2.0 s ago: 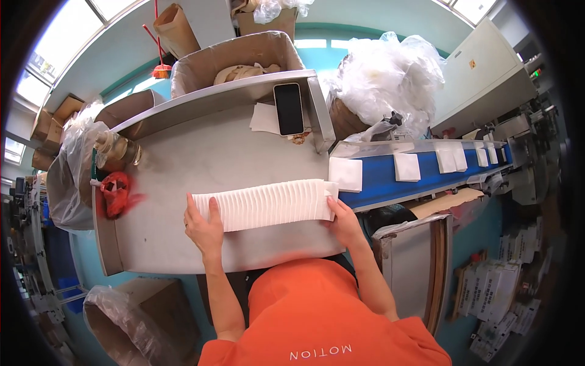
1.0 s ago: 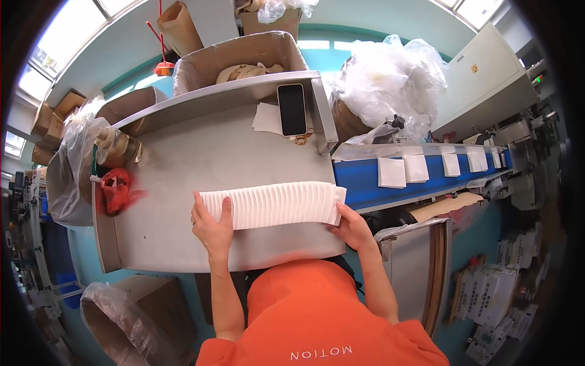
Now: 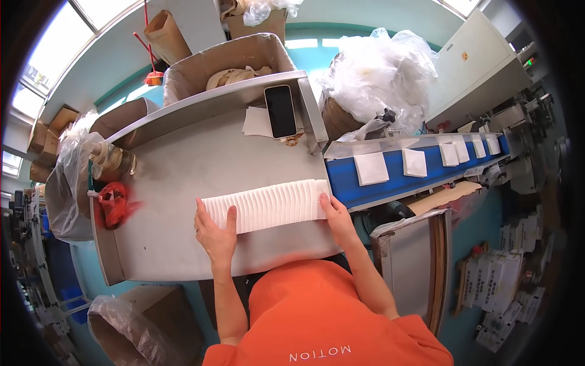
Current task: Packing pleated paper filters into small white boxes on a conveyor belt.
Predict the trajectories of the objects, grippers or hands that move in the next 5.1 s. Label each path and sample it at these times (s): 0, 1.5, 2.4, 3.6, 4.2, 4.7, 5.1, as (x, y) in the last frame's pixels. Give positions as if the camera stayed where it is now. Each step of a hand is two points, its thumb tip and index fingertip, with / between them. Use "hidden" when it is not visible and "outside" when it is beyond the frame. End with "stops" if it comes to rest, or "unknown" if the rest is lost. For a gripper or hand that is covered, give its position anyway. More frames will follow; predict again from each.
row of white folded paper filters: (266, 206) (271, 205) (270, 208) (278, 205) (273, 206) (276, 205) (280, 206)
white folded paper filter: hidden (350, 180) (415, 163) hidden hidden hidden hidden
white folded paper filter: hidden hidden hidden hidden (330, 203) (424, 161) (424, 161)
white folded paper filter: hidden hidden hidden hidden hidden (325, 202) (370, 169)
left hand: (232, 209)/(197, 199) (241, 208)/(206, 196) (245, 208)/(208, 196) (261, 213)/(220, 196) (258, 211)/(216, 197) (263, 213)/(220, 197) (273, 217)/(231, 195)
right hand: (323, 197)/(317, 197) (341, 191)/(336, 191) (324, 203)/(314, 203) (335, 193)/(329, 192) (329, 200)/(326, 195) (324, 204)/(317, 203) (318, 196)/(316, 195)

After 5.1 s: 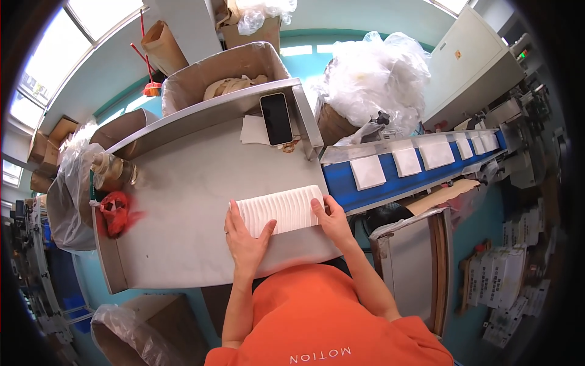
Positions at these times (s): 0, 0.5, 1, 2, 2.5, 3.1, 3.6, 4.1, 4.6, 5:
white folded paper filter: hidden hidden (326, 209) (370, 172) (370, 172) (370, 172) hidden hidden hidden hidden
white folded paper filter: hidden hidden hidden hidden (322, 207) (389, 173) (389, 173) (389, 173) (389, 173) hidden
white folded paper filter: hidden hidden hidden hidden hidden (324, 206) (353, 177) stops
white folded paper filter: hidden hidden hidden hidden hidden hidden (321, 207) (324, 202) (373, 173) (373, 173)
white folded paper filter: hidden hidden hidden hidden hidden hidden hidden hidden (320, 209) (381, 170)
left hand: (273, 222)/(231, 202) (277, 224)/(235, 201) (274, 222)/(232, 200) (285, 224)/(244, 198) (282, 224)/(242, 199) unknown
right hand: (316, 201)/(315, 200) (326, 196)/(323, 197) (326, 210)/(320, 206) (311, 200)/(310, 198) (322, 206)/(317, 200) (319, 213)/(315, 211) (321, 203)/(310, 206) (324, 206)/(320, 204) (316, 212)/(310, 212) (314, 201)/(309, 201)

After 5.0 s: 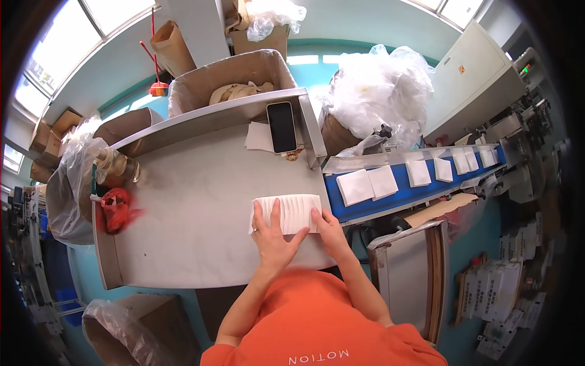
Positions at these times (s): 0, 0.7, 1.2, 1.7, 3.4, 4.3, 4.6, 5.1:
white folded paper filter: hidden (325, 206) (372, 183) (372, 183) hidden hidden hidden hidden
white folded paper filter: hidden hidden (316, 216) (327, 188) hidden hidden hidden hidden
white folded paper filter: hidden hidden hidden hidden hidden (329, 199) (351, 187) (351, 187)
left hand: (303, 229)/(276, 201) (302, 230)/(279, 200) (301, 229)/(273, 200) (292, 223)/(256, 200) (304, 228)/(277, 198) (303, 226)/(276, 197) (306, 228)/(279, 199) (304, 225)/(273, 199)
right hand: (315, 209)/(309, 209) (327, 210)/(322, 214) (315, 219)/(308, 218) (308, 206)/(303, 207) (314, 215)/(306, 216) (330, 211)/(323, 210) (313, 211)/(307, 211) (340, 199)/(329, 201)

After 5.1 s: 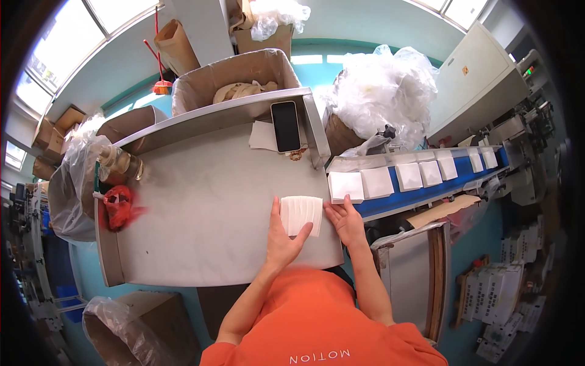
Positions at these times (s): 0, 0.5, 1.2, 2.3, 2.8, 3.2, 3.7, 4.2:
row of white folded paper filters: (301, 215) (298, 214) (303, 215) (307, 218) (304, 218) (306, 219) (313, 218) (370, 184)
white folded paper filter: (346, 187) (398, 179) (398, 179) hidden hidden hidden hidden hidden
white folded paper filter: hidden (324, 215) (369, 184) hidden hidden hidden hidden hidden
white folded paper filter: hidden hidden (341, 193) (400, 178) hidden hidden hidden hidden
white folded paper filter: hidden hidden hidden hidden (325, 216) (357, 189) stops
left hand: (308, 225)/(277, 198) (308, 226)/(278, 202) (310, 225)/(287, 203) (310, 225)/(296, 206) (314, 227)/(296, 207) (310, 227)/(299, 208) (316, 239)/(308, 215) (314, 245)/(311, 229)
right hand: (344, 198)/(333, 201) (325, 217)/(320, 214) (342, 205)/(332, 207) (317, 212)/(310, 215) (331, 215)/(325, 214) (317, 213)/(311, 213) (316, 218)/(314, 220) (335, 245)/(331, 244)

